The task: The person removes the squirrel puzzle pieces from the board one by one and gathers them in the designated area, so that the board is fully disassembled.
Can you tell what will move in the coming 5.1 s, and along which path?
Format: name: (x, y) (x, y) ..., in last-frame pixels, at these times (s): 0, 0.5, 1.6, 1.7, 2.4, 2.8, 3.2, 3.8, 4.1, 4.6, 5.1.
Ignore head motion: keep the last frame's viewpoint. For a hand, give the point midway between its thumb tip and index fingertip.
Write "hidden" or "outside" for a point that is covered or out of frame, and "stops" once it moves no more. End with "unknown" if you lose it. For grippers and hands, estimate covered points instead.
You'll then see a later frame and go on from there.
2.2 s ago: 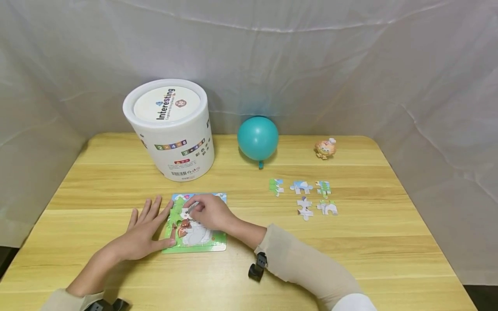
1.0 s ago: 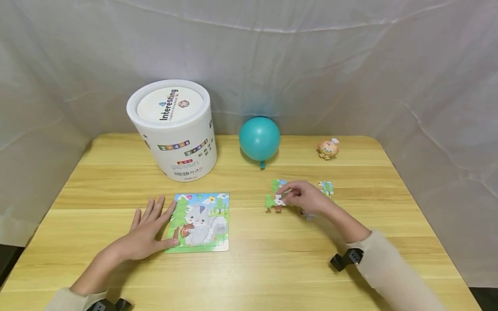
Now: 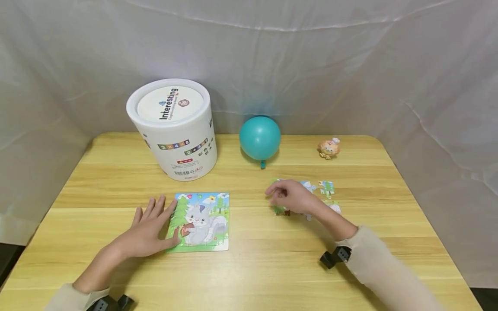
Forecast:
corner puzzle piece with white tail and grass: (219, 240) (219, 240) (217, 235) (217, 235) (218, 232) (245, 225) (289, 228) (340, 238) (343, 237) (340, 232) (339, 231)
left hand: (181, 217) (198, 215) stops
right hand: (269, 198) (228, 215) (215, 226) (216, 226) (218, 222) (244, 214) (287, 216) (337, 225) (342, 226) (338, 220) (321, 212)

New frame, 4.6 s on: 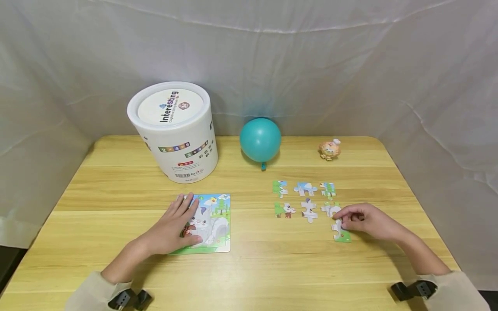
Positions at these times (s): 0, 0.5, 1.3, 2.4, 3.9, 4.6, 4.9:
edge puzzle piece with white squirrel body: (202, 244) (202, 244) (202, 244) (200, 240) (202, 248) (226, 239) (255, 231)
left hand: (201, 220) (202, 219) (184, 221) unknown
right hand: (339, 222) (323, 214) (243, 221) (206, 229) (207, 245) (231, 232) (261, 225)

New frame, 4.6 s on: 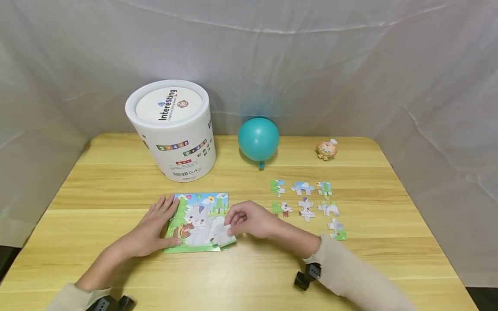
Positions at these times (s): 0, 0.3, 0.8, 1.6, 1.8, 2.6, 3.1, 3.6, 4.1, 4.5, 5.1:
edge puzzle piece with white squirrel body: (224, 238) (252, 230) (291, 229) (308, 232) stops
right hand: (229, 230) (259, 224) (297, 224) (315, 227) (315, 225) (259, 214) (212, 221) (190, 227) (186, 230) (184, 228) (192, 222)

